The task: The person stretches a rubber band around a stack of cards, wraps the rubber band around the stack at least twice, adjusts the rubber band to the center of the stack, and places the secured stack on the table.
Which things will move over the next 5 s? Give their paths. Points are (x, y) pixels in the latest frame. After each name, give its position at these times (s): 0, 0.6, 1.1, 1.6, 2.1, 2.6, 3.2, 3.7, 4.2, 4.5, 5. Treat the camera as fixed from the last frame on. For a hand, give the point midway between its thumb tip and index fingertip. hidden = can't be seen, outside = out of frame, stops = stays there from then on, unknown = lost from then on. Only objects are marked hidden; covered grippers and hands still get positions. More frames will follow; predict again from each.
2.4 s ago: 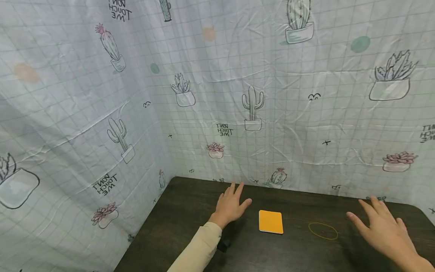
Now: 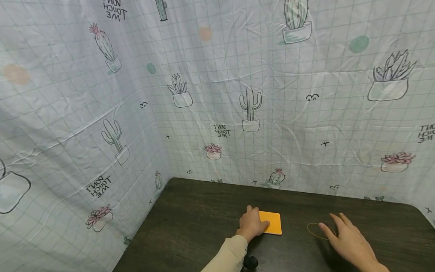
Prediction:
stack of orange cards: (271, 223) (271, 223) (271, 223) (271, 223) (270, 222) (270, 222) (270, 218) (275, 219) (282, 219) stops
left hand: (270, 215) (271, 217) (271, 218) (271, 217) (272, 216) (272, 217) (275, 218) (280, 218) (286, 216) stops
right hand: (331, 217) (329, 220) (330, 224) (332, 230) (333, 232) stops

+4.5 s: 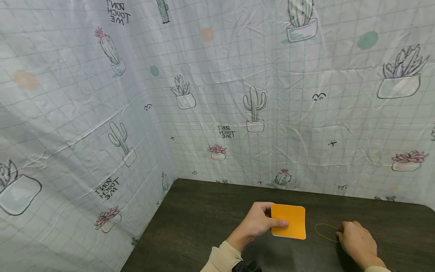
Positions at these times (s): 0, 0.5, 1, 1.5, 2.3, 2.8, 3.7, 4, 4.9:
thin yellow rubber band: (328, 233) (327, 233) (328, 231) (332, 219) (334, 220) (331, 217) (321, 216) (316, 215) (300, 220)
right hand: (342, 235) (344, 234) (339, 223) (343, 209) (338, 204) (333, 201) (319, 204) (315, 204) (300, 207)

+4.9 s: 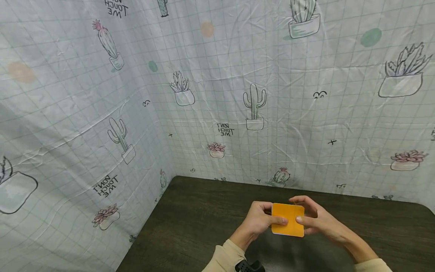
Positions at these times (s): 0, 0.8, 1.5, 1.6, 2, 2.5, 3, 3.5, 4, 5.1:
stack of orange cards: (288, 220) (287, 217) (281, 207) (280, 206) (276, 204) (276, 204) (278, 204) (278, 202) (278, 201) (273, 197)
thin yellow rubber band: (299, 220) (293, 226) (283, 218) (283, 218) (281, 217) (279, 217) (279, 216) (279, 212) (282, 211) (278, 218)
left hand: (293, 214) (291, 212) (284, 203) (283, 203) (281, 200) (280, 200) (281, 200) (282, 200) (282, 198) (278, 193)
right hand: (299, 207) (294, 211) (290, 217) (290, 217) (286, 228) (282, 237) (276, 236) (275, 234) (286, 223) (299, 210)

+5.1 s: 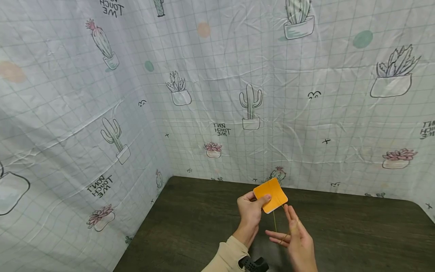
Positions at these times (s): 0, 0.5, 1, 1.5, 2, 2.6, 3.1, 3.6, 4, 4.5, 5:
stack of orange cards: (271, 196) (271, 196) (273, 199) (274, 203) (275, 208) (280, 217) (282, 221) (283, 225) (285, 227) (282, 223) (277, 214)
thin yellow rubber band: (275, 216) (275, 216) (275, 216) (276, 218) (278, 220) (284, 223) (287, 226) (289, 229) (291, 231) (288, 226) (282, 216)
left hand: (275, 192) (276, 193) (277, 194) (278, 198) (280, 204) (284, 213) (285, 217) (286, 221) (286, 222) (284, 218) (282, 209)
right hand: (296, 208) (295, 206) (296, 207) (296, 208) (296, 210) (292, 211) (294, 208) (291, 210) (284, 216) (289, 217) (294, 211)

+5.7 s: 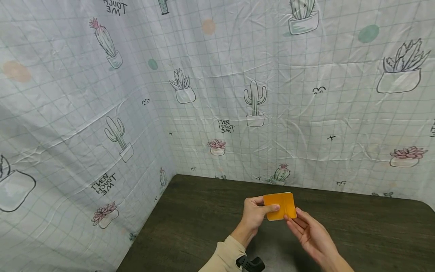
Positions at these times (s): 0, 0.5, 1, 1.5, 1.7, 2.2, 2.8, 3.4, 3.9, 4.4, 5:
stack of orange cards: (280, 206) (279, 208) (282, 213) (277, 216) (277, 215) (277, 216) (281, 208) (280, 212) (277, 219) (282, 210) (283, 211)
thin yellow rubber band: (284, 207) (283, 208) (285, 213) (281, 216) (280, 216) (279, 216) (283, 208) (281, 210) (277, 219) (283, 210) (284, 211)
left hand: (285, 202) (283, 202) (288, 205) (290, 202) (288, 201) (285, 201) (292, 214) (289, 207) (283, 202) (292, 217) (290, 215)

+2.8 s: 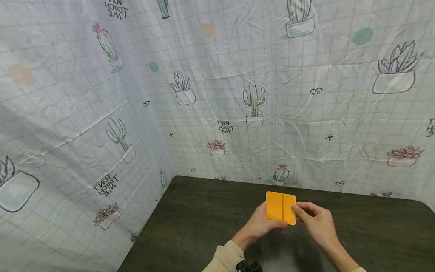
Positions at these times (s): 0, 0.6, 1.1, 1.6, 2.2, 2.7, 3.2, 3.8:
stack of orange cards: (281, 208) (280, 211) (276, 218) (282, 209) (283, 211) (283, 215) (285, 217) hidden
thin yellow rubber band: (283, 208) (281, 210) (277, 218) (283, 210) (283, 210) (283, 215) (285, 217) hidden
left hand: (291, 214) (288, 206) (283, 201) (292, 216) (290, 214) (278, 211) (279, 214) unknown
right hand: (298, 203) (296, 206) (293, 211) (299, 204) (300, 205) (299, 211) (300, 214) unknown

